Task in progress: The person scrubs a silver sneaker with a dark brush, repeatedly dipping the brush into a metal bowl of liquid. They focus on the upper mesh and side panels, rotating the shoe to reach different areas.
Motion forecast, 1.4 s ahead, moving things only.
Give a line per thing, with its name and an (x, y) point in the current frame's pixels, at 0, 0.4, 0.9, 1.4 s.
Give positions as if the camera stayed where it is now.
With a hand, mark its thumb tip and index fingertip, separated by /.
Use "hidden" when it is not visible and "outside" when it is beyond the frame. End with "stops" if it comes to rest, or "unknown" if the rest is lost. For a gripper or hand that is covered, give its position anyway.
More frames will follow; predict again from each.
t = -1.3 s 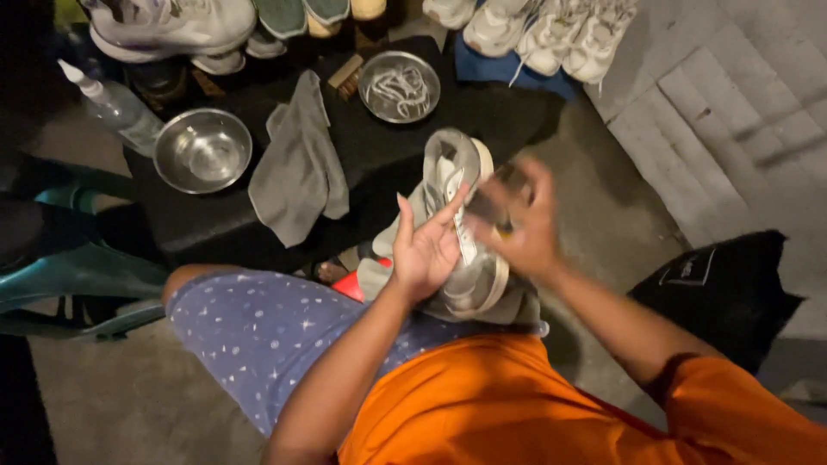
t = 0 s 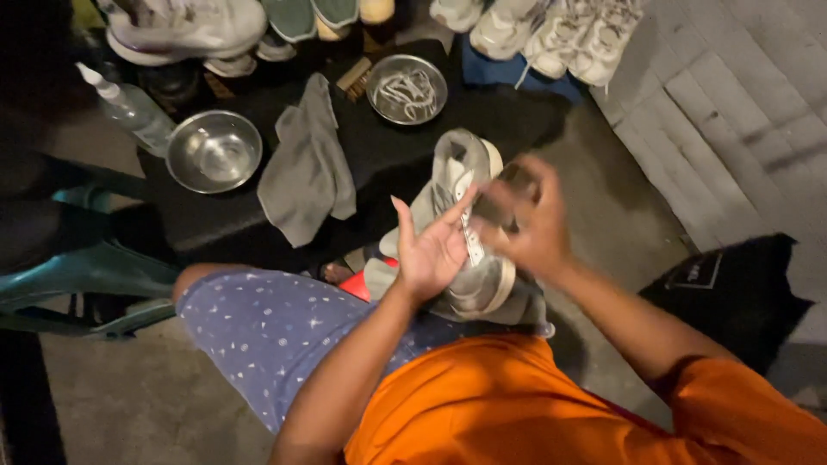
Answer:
right hand: (475, 226)/(486, 182) (464, 228)/(478, 182) (482, 206)/(503, 161) (480, 208)/(500, 165)

